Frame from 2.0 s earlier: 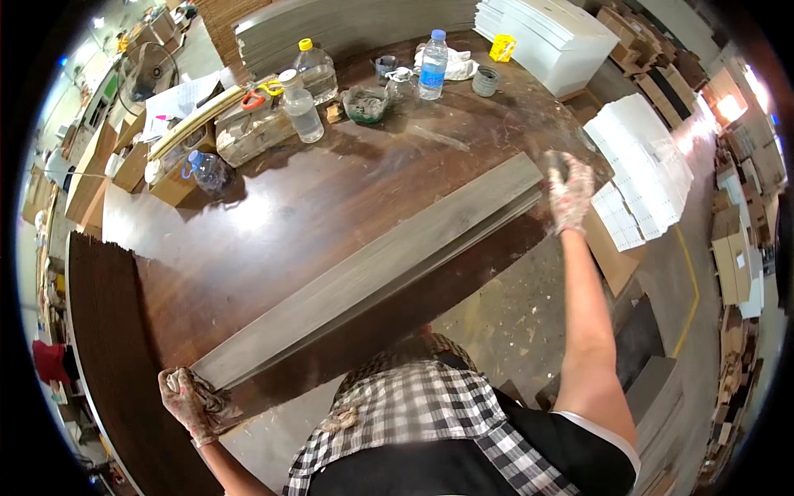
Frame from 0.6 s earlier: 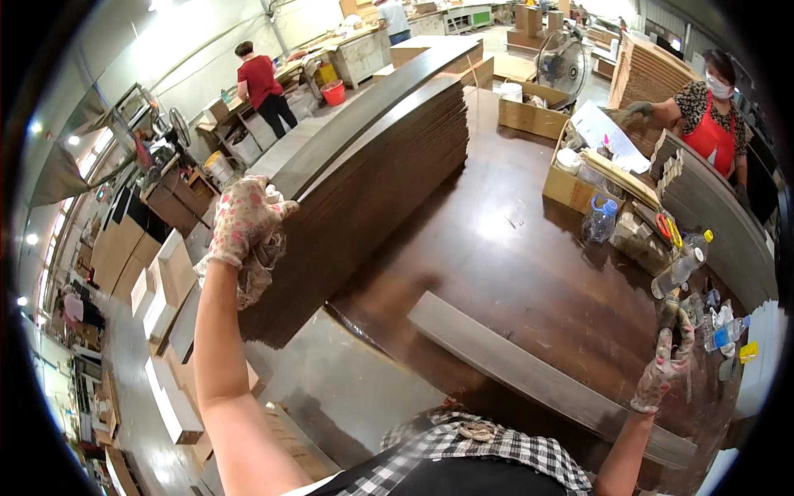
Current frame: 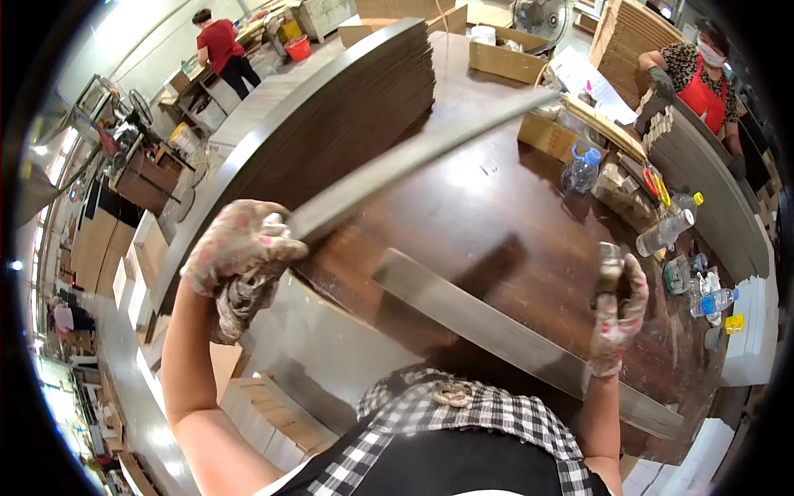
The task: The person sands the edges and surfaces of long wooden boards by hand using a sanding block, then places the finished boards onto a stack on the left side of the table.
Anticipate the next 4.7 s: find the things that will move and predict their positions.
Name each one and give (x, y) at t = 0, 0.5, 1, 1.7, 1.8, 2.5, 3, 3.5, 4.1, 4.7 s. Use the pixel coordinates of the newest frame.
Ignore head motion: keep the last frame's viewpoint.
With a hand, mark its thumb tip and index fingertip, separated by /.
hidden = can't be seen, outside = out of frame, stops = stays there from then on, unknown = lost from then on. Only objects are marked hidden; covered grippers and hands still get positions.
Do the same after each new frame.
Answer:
stained crumpled rag: (246, 295) (356, 333) (298, 316) (329, 253) (352, 249) (375, 333) (521, 363) (547, 369) (542, 372) (500, 260)
dark sanding block: (609, 267) (616, 314) (639, 342) (646, 338) (635, 339) (605, 316) (548, 298) (388, 209) (406, 238) (573, 312)
long gray wooden board: (403, 159) (553, 362) (538, 391) (521, 335) (532, 338) (517, 330) (517, 330) (474, 297) (485, 309) (518, 335)
left hand: (296, 252)/(290, 227) (451, 361)/(455, 346) (370, 307)/(390, 254) (415, 307)/(441, 267) (423, 303)/(447, 258) (348, 248)/(368, 205) (501, 374)/(509, 353) (519, 371)/(525, 355) (511, 371)/(520, 355) (497, 241)/(486, 181)
right hand: (608, 292)/(629, 261) (606, 335)/(651, 303) (640, 342)/(661, 326) (644, 336)/(662, 324) (636, 337)/(660, 318) (612, 326)/(624, 295) (553, 317)/(557, 289) (384, 217)/(388, 202) (409, 249)/(404, 230) (571, 330)/(581, 307)

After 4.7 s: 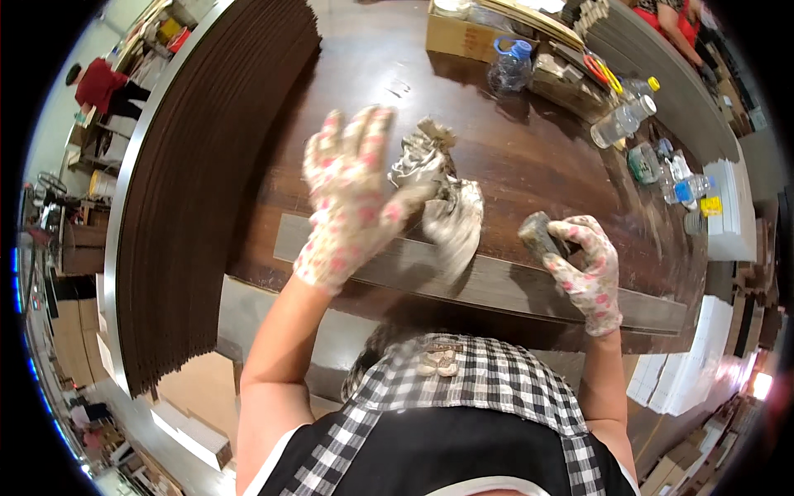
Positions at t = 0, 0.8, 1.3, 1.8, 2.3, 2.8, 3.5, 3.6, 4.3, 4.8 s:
stained crumpled rag: (438, 192) (454, 182) stops
dark sanding block: (542, 237) (484, 260) (606, 279) (673, 296) (690, 303) (686, 329) (613, 325) (625, 316) (483, 295) (328, 272)
long gray wooden board: (484, 280) (488, 282) (550, 292) (596, 298) (604, 297) (604, 295) (600, 298) (596, 301) (467, 275) (460, 278)
left hand: (423, 179)/(386, 111) (463, 291)/(440, 238) (495, 312)/(512, 252) (530, 313)/(553, 261) (535, 310)/(550, 257) (522, 305)/(561, 261) (543, 317)/(566, 265) (544, 316)/(576, 265) (294, 222)/(310, 212) (301, 220)/(317, 214)
right hand: (545, 258)/(551, 229) (481, 268)/(488, 242) (602, 285)/(604, 273) (673, 293)/(671, 294) (689, 305)/(691, 299) (679, 332)/(694, 326) (608, 334)/(629, 322) (615, 329)/(636, 316) (476, 313)/(490, 294) (343, 299)/(319, 287)

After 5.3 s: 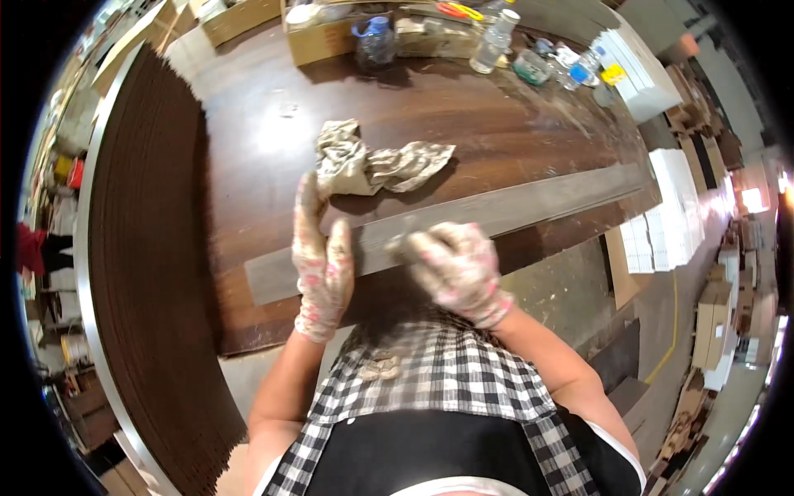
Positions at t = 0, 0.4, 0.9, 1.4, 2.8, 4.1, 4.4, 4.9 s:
dark sanding block: (404, 248) (623, 193) (630, 141) (624, 118) (422, 207) (333, 245) (470, 183) (499, 189)
long gray wooden board: (447, 223) (496, 213) (503, 211) (304, 187) hidden hidden hidden hidden
long gray wooden board: hidden hidden hidden (450, 221) (450, 221) (463, 225) (451, 229) (482, 221)
left hand: (339, 217)/(311, 172) (346, 240)/(352, 208) (476, 254)/(463, 189) (305, 296)/(213, 253) (424, 270)/(429, 257) (425, 281)/(430, 271) (426, 275)/(433, 265) (485, 249)/(466, 192)
right hand: (415, 265)/(412, 237) (618, 197)/(628, 185) (626, 146)/(632, 135) (623, 124)/(626, 106) (435, 219)/(421, 197) (343, 251)/(329, 227) (473, 192)/(473, 177) (501, 196)/(500, 184)

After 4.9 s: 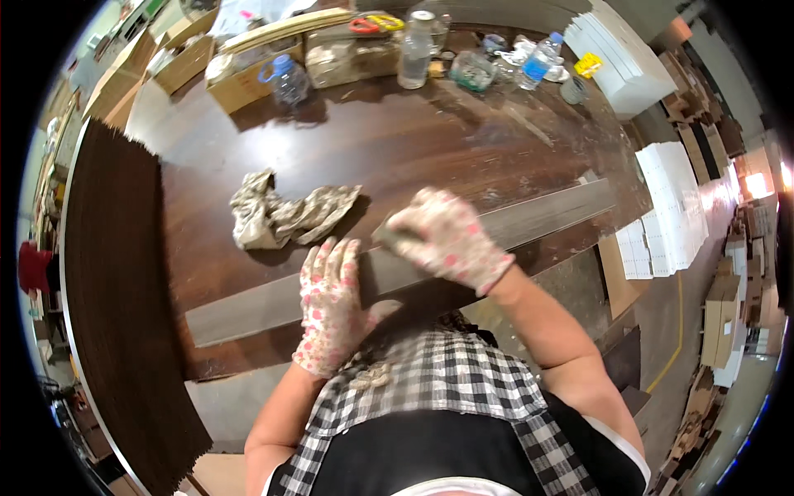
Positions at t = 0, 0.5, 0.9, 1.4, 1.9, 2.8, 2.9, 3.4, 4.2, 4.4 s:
dark sanding block: (393, 236) (521, 199) (606, 171) (378, 239) (204, 298) (607, 175) (612, 192) (578, 217) (458, 272) (513, 240)
long gray wooden board: (403, 260) (459, 247) (465, 240) (390, 272) (356, 279) (502, 227) (505, 226) (503, 225) (447, 243) (398, 262)
left hand: (389, 299)/(354, 243) (375, 305)/(341, 252) (377, 301)/(339, 250) (376, 311)/(386, 292) (393, 300)/(394, 284) (400, 285)/(400, 231) (392, 285)/(397, 233) (386, 281)/(381, 233) (383, 288)/(380, 236) (215, 294)/(209, 274)
right hand: (395, 245)/(397, 229) (526, 202)/(523, 194) (612, 181)/(609, 166) (397, 250)/(381, 231) (211, 305)/(204, 288) (606, 177)/(610, 173) (616, 206)/(617, 194) (565, 230)/(582, 208) (469, 276)/(482, 246) (502, 249)/(524, 224)

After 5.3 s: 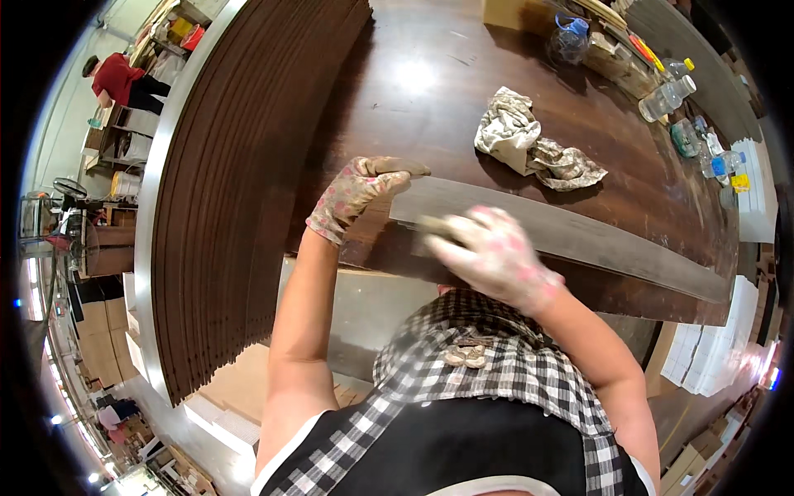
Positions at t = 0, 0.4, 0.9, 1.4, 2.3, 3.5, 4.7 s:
dark sanding block: (435, 232) (481, 225) (599, 252) (720, 313) (729, 233) (572, 209) (418, 144)
long gray wooden board: (558, 236) (587, 238) (634, 252) (645, 261) (369, 88) (312, 175) (312, 175)
left hand: (409, 179)/(421, 173) (411, 115)/(420, 86) (584, 218)/(600, 177) (581, 253)/(589, 202) (349, 196)/(304, 181) (502, 258)/(504, 245) (517, 265)/(527, 249)
right hand: (453, 253)/(437, 238) (485, 251)/(479, 227) (588, 267)/(611, 244) (720, 308)/(725, 311) (728, 243)/(739, 227) (581, 227)/(575, 194) (411, 159)/(411, 139)

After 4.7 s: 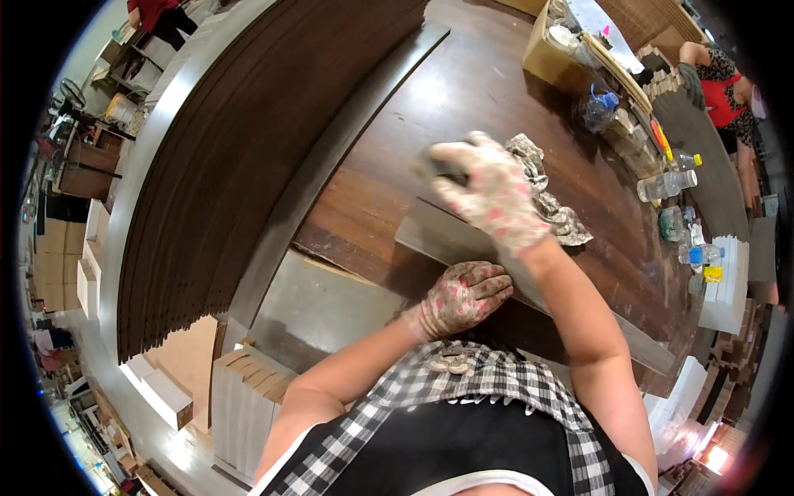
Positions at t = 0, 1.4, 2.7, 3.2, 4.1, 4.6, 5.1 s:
dark sanding block: (440, 165) (646, 325) (674, 351) (667, 381) (637, 351) (597, 332) (403, 225)
long gray wooden board: (527, 279) (547, 307) (578, 319) (580, 313) (573, 309) (532, 283) (538, 276)
left hand: (492, 301)/(506, 289) (528, 313)/(544, 283) (569, 332)/(602, 297) (570, 329)/(603, 295) (576, 316)/(611, 286) (402, 197)/(413, 180) (429, 202)/(438, 190)
right hand: (430, 177)/(435, 158) (640, 313)/(642, 318) (675, 354)/(676, 352) (661, 385)/(674, 381) (628, 356)/(645, 350) (583, 334)/(612, 329) (406, 247)/(391, 228)

